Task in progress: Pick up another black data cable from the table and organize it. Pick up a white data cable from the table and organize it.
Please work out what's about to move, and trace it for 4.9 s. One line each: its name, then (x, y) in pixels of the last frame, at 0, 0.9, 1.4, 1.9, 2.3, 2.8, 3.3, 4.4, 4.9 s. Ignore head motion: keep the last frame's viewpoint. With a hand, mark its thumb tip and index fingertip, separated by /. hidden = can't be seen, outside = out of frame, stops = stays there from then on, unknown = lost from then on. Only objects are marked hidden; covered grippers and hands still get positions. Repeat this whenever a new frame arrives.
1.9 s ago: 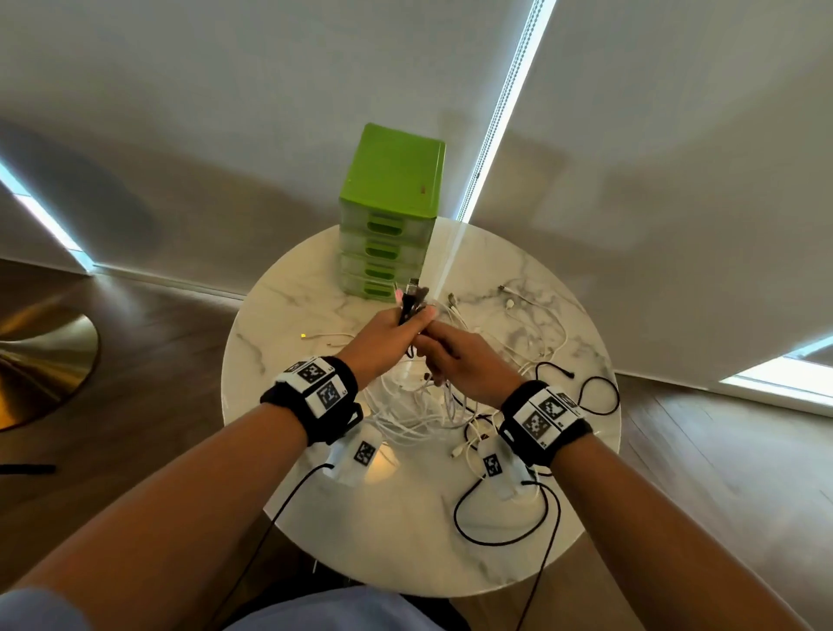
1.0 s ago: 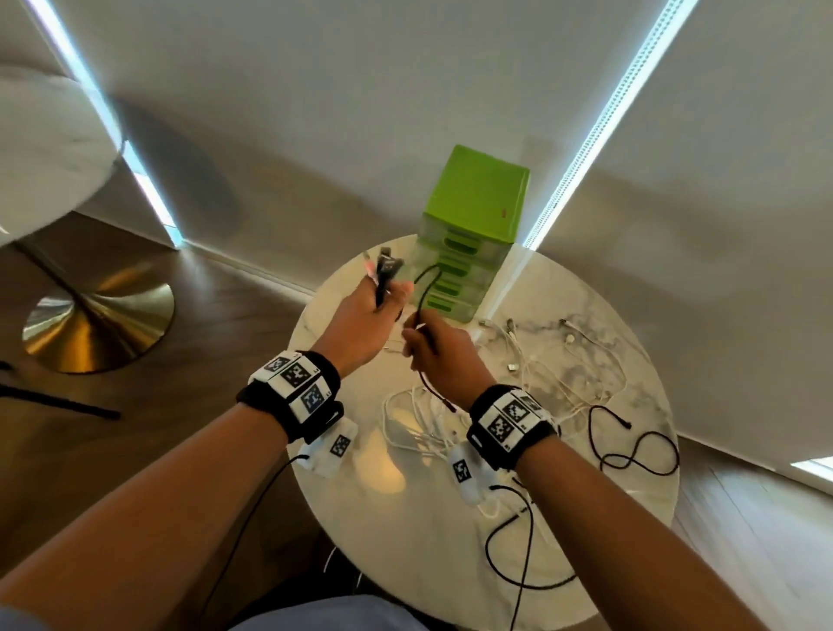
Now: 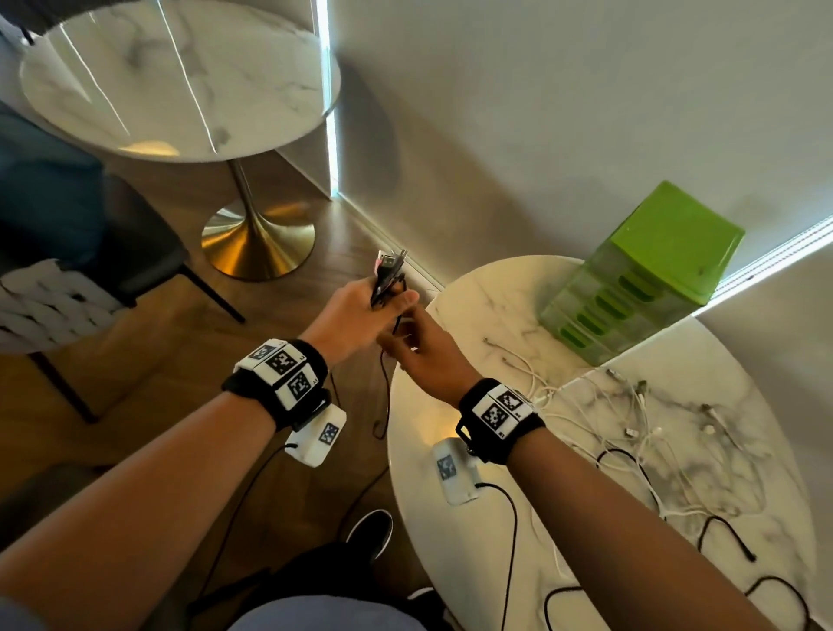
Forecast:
bundle of data cables: (385, 282) (362, 250) (387, 258) (394, 294) (452, 293) (509, 283) (548, 329) (682, 398) (700, 430)
black data cable: (387, 358) (402, 319) (383, 342) hidden hidden hidden hidden hidden hidden
left hand: (413, 290)/(407, 299) (376, 244)/(392, 274) (404, 258)/(403, 297) (418, 269)/(439, 292) (447, 373)/(458, 326) (425, 290)/(399, 295) (502, 364)/(509, 355) (689, 405)/(679, 416) (710, 441)/(689, 454)
right hand: (382, 335)/(388, 309) (428, 287)/(420, 314) (384, 346)/(404, 304) (388, 317)/(388, 334) (436, 317)/(448, 326) (504, 284)/(503, 303) (523, 352)/(540, 353) (745, 458)/(743, 459) (746, 489)/(744, 479)

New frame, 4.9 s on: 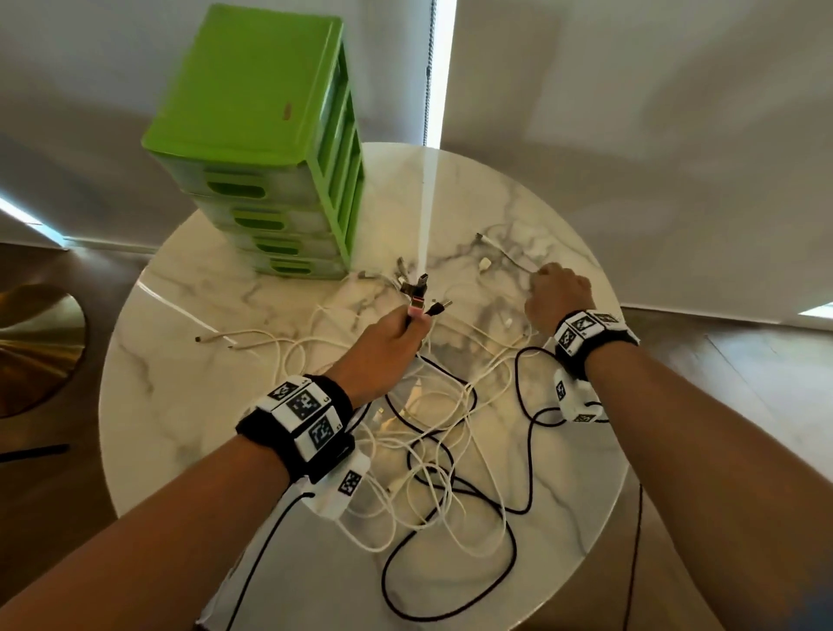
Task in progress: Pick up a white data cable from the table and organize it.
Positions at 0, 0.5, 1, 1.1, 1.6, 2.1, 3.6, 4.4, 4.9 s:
bundle of data cables: (414, 303) (407, 313) (354, 333) (344, 338) (188, 309) (218, 319) (172, 294) outside outside
white data cable: (523, 267) (548, 260) (383, 381) (370, 391) (289, 465) (330, 362) (265, 390) (206, 408) outside
left hand: (429, 309)/(418, 338) (421, 320)/(422, 337) (374, 325)/(370, 349) (362, 328)/(365, 360) (193, 271)/(210, 339) (250, 315)/(256, 378) (209, 281)/(238, 322) (21, 275)/(83, 305) outside
right hand: (536, 301)/(536, 289) (554, 254)/(552, 256) (383, 386)/(383, 399) (368, 405)/(368, 418) (346, 477)/(357, 525) (351, 378)/(351, 412) (303, 413)/(318, 445) (295, 382)/(274, 385) (56, 474)/(38, 479)

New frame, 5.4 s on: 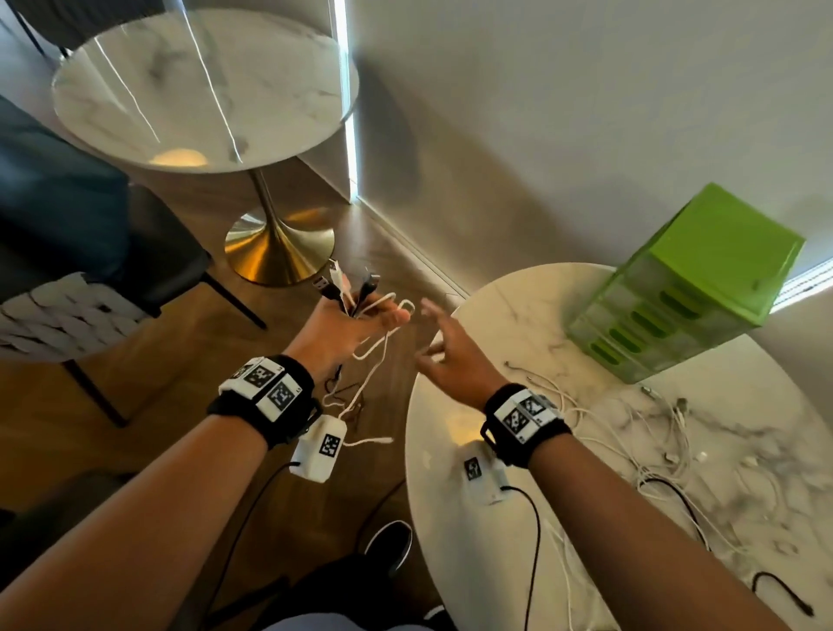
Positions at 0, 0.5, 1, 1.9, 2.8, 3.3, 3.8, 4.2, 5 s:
bundle of data cables: (348, 298) (318, 268) (312, 272) (372, 315) (500, 335) (576, 378) (669, 419) (678, 411) (665, 405)
white data cable: (377, 354) (356, 372) (368, 343) hidden hidden hidden hidden hidden hidden
white data cable: hidden hidden hidden hidden hidden hidden hidden (700, 458) (800, 422)
left hand: (400, 316)/(392, 314) (350, 255)/(368, 288) (341, 254)/(359, 291) (407, 270)/(403, 292) (427, 330)/(415, 329) (535, 412)/(546, 388) (701, 415)/(669, 445) (688, 418)/(677, 440) (673, 415)/(665, 428)
right hand: (415, 357)/(419, 301) (424, 415)/(389, 394) (396, 360)/(383, 359) (383, 348)/(389, 363) (506, 351)/(510, 363) (568, 402)/(585, 421) (617, 472)/(615, 472) (699, 466)/(690, 463) (796, 433)/(801, 433)

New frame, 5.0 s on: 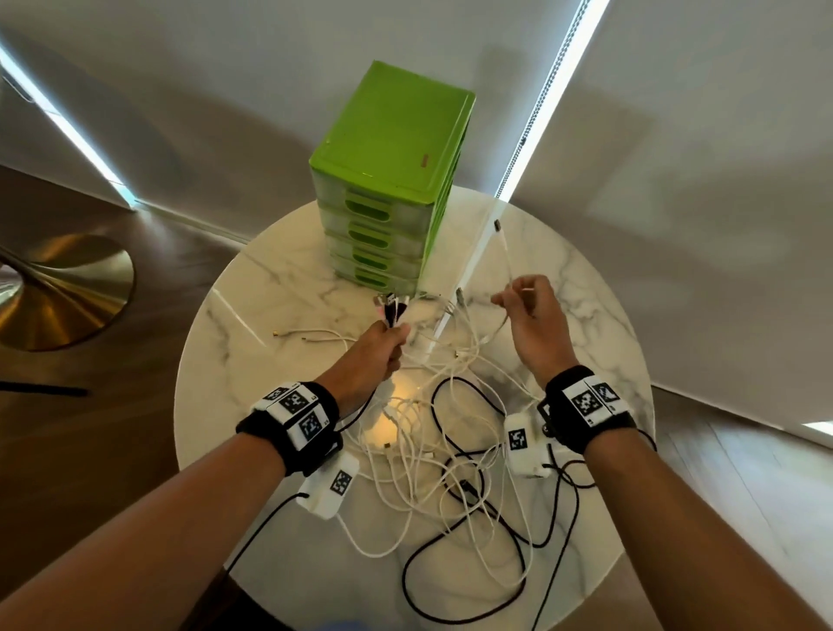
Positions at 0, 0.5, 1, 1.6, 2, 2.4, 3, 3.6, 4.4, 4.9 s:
bundle of data cables: (392, 317) (392, 312) (302, 299) (288, 330) (222, 265) (296, 304) (253, 267) (219, 271) (245, 334) (285, 329)
white data cable: (506, 280) (404, 368) (357, 415) (332, 349) (297, 399) (364, 343) (326, 373) (355, 339) (359, 397) (334, 359)
left hand: (405, 323)/(397, 341) (412, 316)/(409, 353) (318, 297)/(316, 337) (305, 323)/(324, 379) (236, 244)/(250, 284) (312, 309)/(316, 349) (280, 271)/(272, 296) (253, 284)/(265, 294) (289, 350)/(293, 356) (302, 341)/(296, 362)
right hand: (507, 291)/(510, 290) (401, 372)/(403, 367) (384, 423)/(386, 461) (347, 350)/(352, 380) (313, 436)/(333, 470) (399, 348)/(409, 376) (341, 410)/(344, 422) (390, 324)/(385, 325) (355, 363)/(362, 370) (332, 377)/(339, 380)

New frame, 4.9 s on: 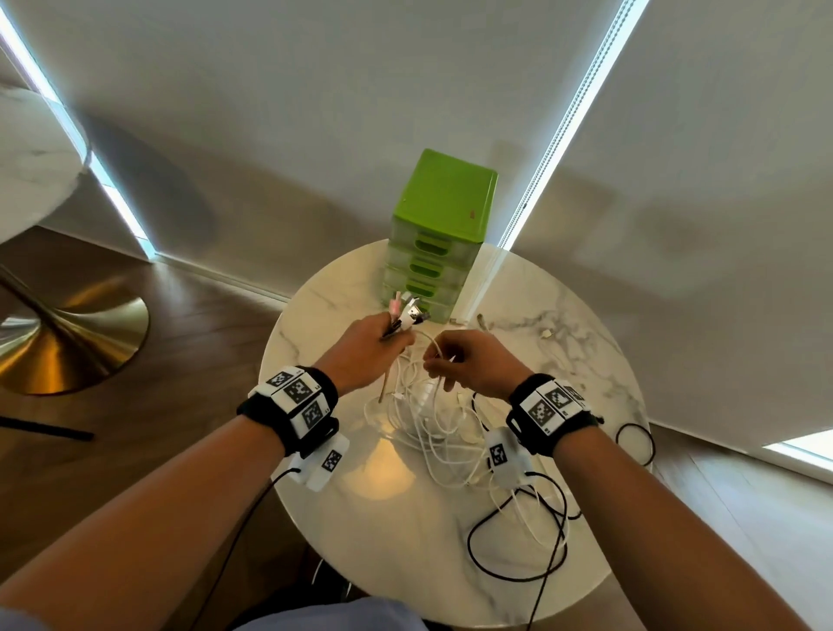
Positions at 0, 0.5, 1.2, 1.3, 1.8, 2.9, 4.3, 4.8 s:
bundle of data cables: (401, 320) (343, 281) (157, 308) (98, 316) (87, 365) outside (259, 296) (340, 307)
white data cable: (432, 343) (414, 311) (243, 376) (207, 387) (135, 456) (156, 416) hidden hidden
left hand: (413, 329)/(408, 345) (358, 286)/(354, 299) (181, 294)/(188, 308) (121, 300)/(137, 318) (113, 352)/(123, 376) (7, 318)/(54, 352) (213, 349)/(207, 350) (313, 349)/(331, 331)
right hand: (428, 359)/(431, 362) (452, 342)/(461, 355) (245, 328)/(224, 327) (210, 339)/(200, 329) (191, 441)/(167, 402) (189, 395)/(167, 409) (239, 304)/(226, 333) (335, 348)/(339, 333)

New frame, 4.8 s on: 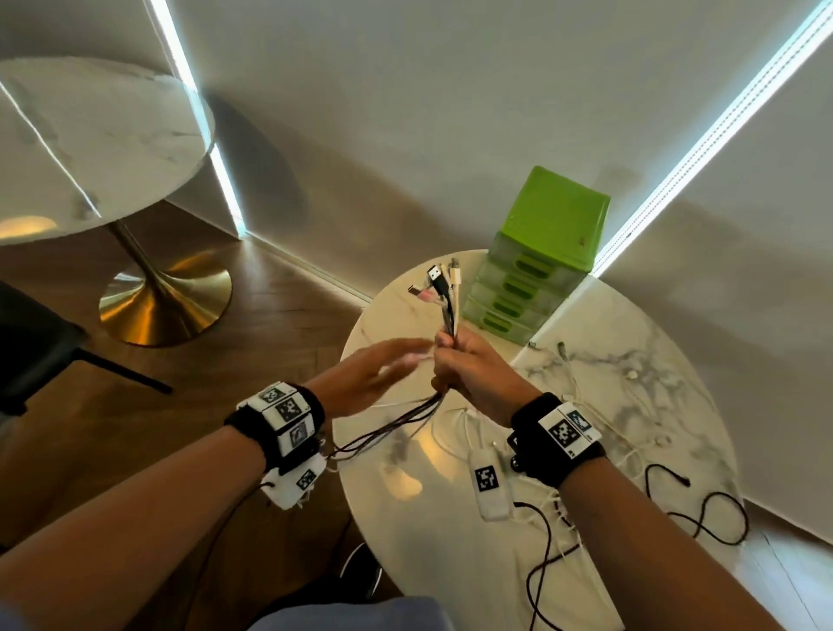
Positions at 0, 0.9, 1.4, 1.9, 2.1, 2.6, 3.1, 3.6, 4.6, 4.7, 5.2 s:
bundle of data cables: (449, 323) (530, 326) (535, 336) (550, 340) (551, 344) (527, 284) (530, 319) (507, 270) (513, 298) (494, 269) (439, 249)
white data cable: hidden (573, 370) (615, 344) (562, 376) (556, 393) (527, 405) (561, 347) (528, 367) (528, 363) (527, 368) (490, 357)
left hand: (418, 360)/(432, 343) (537, 331)/(531, 351) (549, 356)/(547, 353) (569, 343)/(555, 365) (561, 348)/(554, 380) (529, 283)/(526, 322) (540, 323)/(538, 354) (517, 273)/(524, 300) (539, 309)/(526, 320) (521, 285)/(507, 303) (474, 260)/(440, 288)
right hand: (436, 362)/(445, 349) (568, 387)/(563, 385) (620, 352)/(609, 358) (566, 385)/(557, 379) (553, 397)/(554, 396) (514, 437)/(526, 457) (572, 351)/(571, 376) (521, 402)/(520, 439) (527, 380)/(524, 400) (535, 416)/(538, 438) (520, 399)/(517, 394)

